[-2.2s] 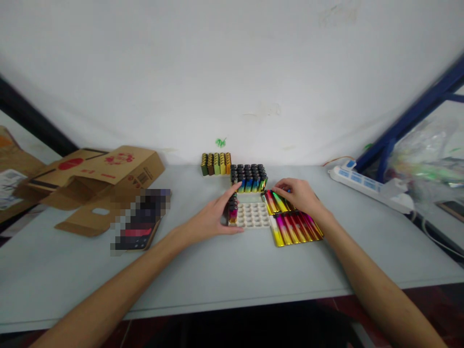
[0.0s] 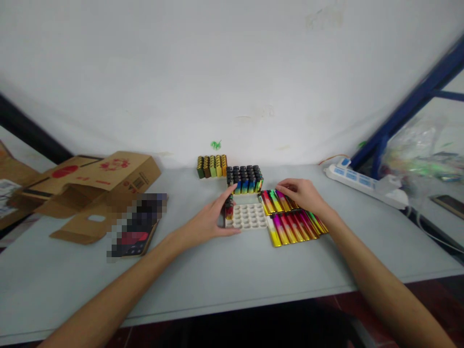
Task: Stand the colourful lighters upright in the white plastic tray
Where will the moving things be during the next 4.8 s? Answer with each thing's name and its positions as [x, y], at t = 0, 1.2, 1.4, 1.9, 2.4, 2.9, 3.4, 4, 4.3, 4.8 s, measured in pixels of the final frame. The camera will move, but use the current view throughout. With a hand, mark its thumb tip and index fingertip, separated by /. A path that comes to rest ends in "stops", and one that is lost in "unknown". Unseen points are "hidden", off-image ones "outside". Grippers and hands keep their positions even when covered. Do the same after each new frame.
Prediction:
red and gold lighter: [229, 210] [229, 210] [230, 207] [278, 174] [289, 194] [290, 197] stops
silver and gold lighter: hidden hidden hidden [229, 205] [229, 205] [229, 205] [229, 205] [228, 205] [287, 167] [294, 194]
right hand: [277, 186]/[275, 190] [240, 208]/[246, 199] [228, 215]/[230, 207] [278, 169]/[280, 162] [284, 185]/[281, 183] [282, 189]/[278, 188] [276, 187]/[274, 186] [226, 202]/[232, 201] [293, 158]/[294, 158] [288, 187]/[287, 186]

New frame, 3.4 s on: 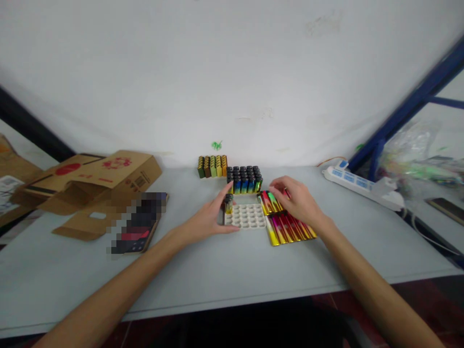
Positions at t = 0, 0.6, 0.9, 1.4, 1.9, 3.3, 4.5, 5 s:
silver and gold lighter: [228, 205] [228, 204] [285, 168] [293, 194] [293, 198] hidden [294, 197] [294, 197]
green and gold lighter: hidden hidden [227, 200] [227, 200] [227, 200] [227, 200] [298, 195] [298, 196]
right hand: [274, 187]/[273, 187] [226, 201]/[231, 200] [291, 159]/[292, 159] [286, 187]/[285, 186] [286, 188]/[286, 191] [260, 197]/[259, 192] [293, 187]/[291, 192] [294, 189]/[292, 191]

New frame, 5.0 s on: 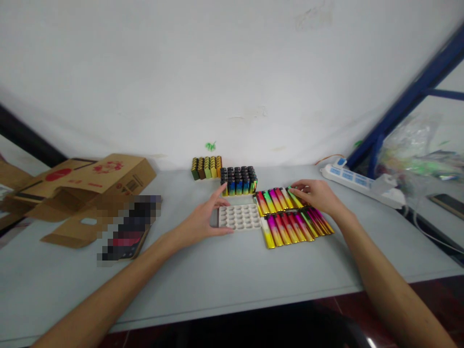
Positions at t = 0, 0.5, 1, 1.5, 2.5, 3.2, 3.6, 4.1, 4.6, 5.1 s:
white plastic tray: [239, 217] [232, 217] [208, 211] [198, 201] [192, 194] [198, 192] [200, 191] [205, 189] [217, 185] [220, 184]
tray of black-topped rainbow lighters: [239, 181] [239, 181] [239, 181] [236, 182] [229, 189] [237, 192] [238, 196] [238, 199] stops
left hand: [232, 231]/[225, 184] [224, 232]/[229, 206] [195, 222]/[208, 196] [190, 215]/[194, 195] [192, 208]/[187, 193] [195, 204]/[190, 194] [197, 202]/[194, 192] [201, 202]/[198, 192] [215, 199]/[220, 191] [214, 202]/[220, 191]
right hand: [291, 189]/[290, 191] [297, 182]/[295, 185] [252, 197]/[250, 158] [244, 197]/[240, 159] [238, 205]/[229, 168] [246, 207]/[237, 171] [246, 211]/[237, 174] [247, 215]/[236, 177] stops

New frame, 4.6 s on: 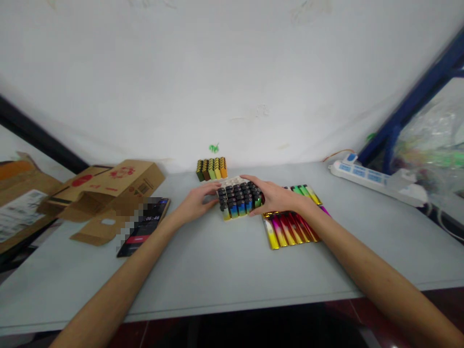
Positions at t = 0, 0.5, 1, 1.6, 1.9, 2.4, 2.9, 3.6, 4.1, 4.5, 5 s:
white plastic tray: [221, 186] [224, 184] [221, 186] [210, 200] hidden hidden hidden hidden hidden hidden hidden
tray of black-topped rainbow lighters: [241, 200] [240, 200] [237, 200] [238, 191] [235, 195] stops
left hand: [219, 199]/[224, 191] [219, 202]/[224, 192] [217, 209]/[221, 190] [217, 207]/[214, 195] [226, 218]/[215, 183] [228, 217]/[219, 185] stops
right hand: [250, 216]/[239, 176] [251, 217]/[237, 176] [247, 215]/[235, 184] [246, 210]/[241, 176] [244, 212]/[238, 180] [242, 213]/[236, 181] [242, 214]/[237, 168] [263, 220]/[257, 202] [264, 221]/[255, 199] [265, 210]/[259, 191] [259, 228]/[251, 187]

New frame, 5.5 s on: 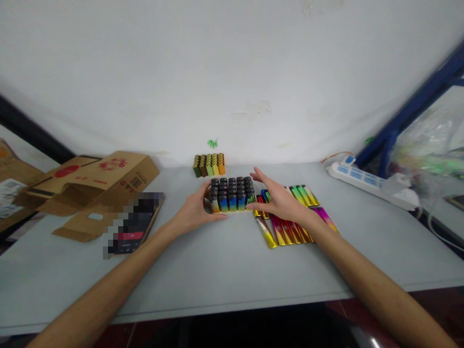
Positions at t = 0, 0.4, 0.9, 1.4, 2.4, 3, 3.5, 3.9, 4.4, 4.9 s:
bunch of red and green lighters: hidden [250, 192] [253, 189] [257, 190] [308, 178] [305, 191] [301, 192] [301, 192] hidden hidden
right hand: [249, 208]/[252, 164] [247, 207]/[244, 177] [253, 200]/[251, 176] [254, 195]/[251, 179] [302, 179]/[303, 180] [300, 191]/[310, 196] [298, 190]/[301, 187] [297, 189]/[295, 185] [257, 203]/[254, 177] [247, 203]/[247, 192]

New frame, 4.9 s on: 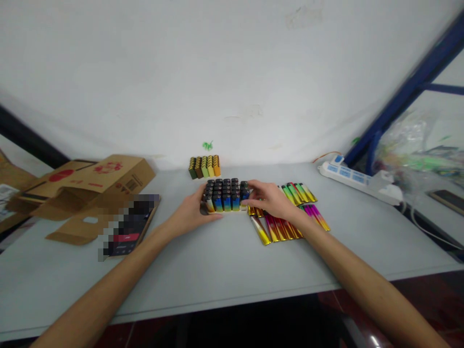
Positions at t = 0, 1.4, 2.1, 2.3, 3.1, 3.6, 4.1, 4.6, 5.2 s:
bunch of blue and green lighters: [245, 193] [280, 190] [285, 192] [285, 193] hidden hidden hidden hidden hidden
green and gold lighter: hidden [244, 194] [244, 194] [244, 194] [250, 184] [270, 194] [270, 194] hidden hidden
right hand: [241, 202]/[241, 192] [275, 193]/[277, 186] [277, 195]/[278, 179] [272, 189]/[273, 178] [245, 189]/[247, 183] [267, 192]/[263, 184] [257, 192]/[254, 183] [234, 211]/[233, 174] [236, 201]/[235, 178]

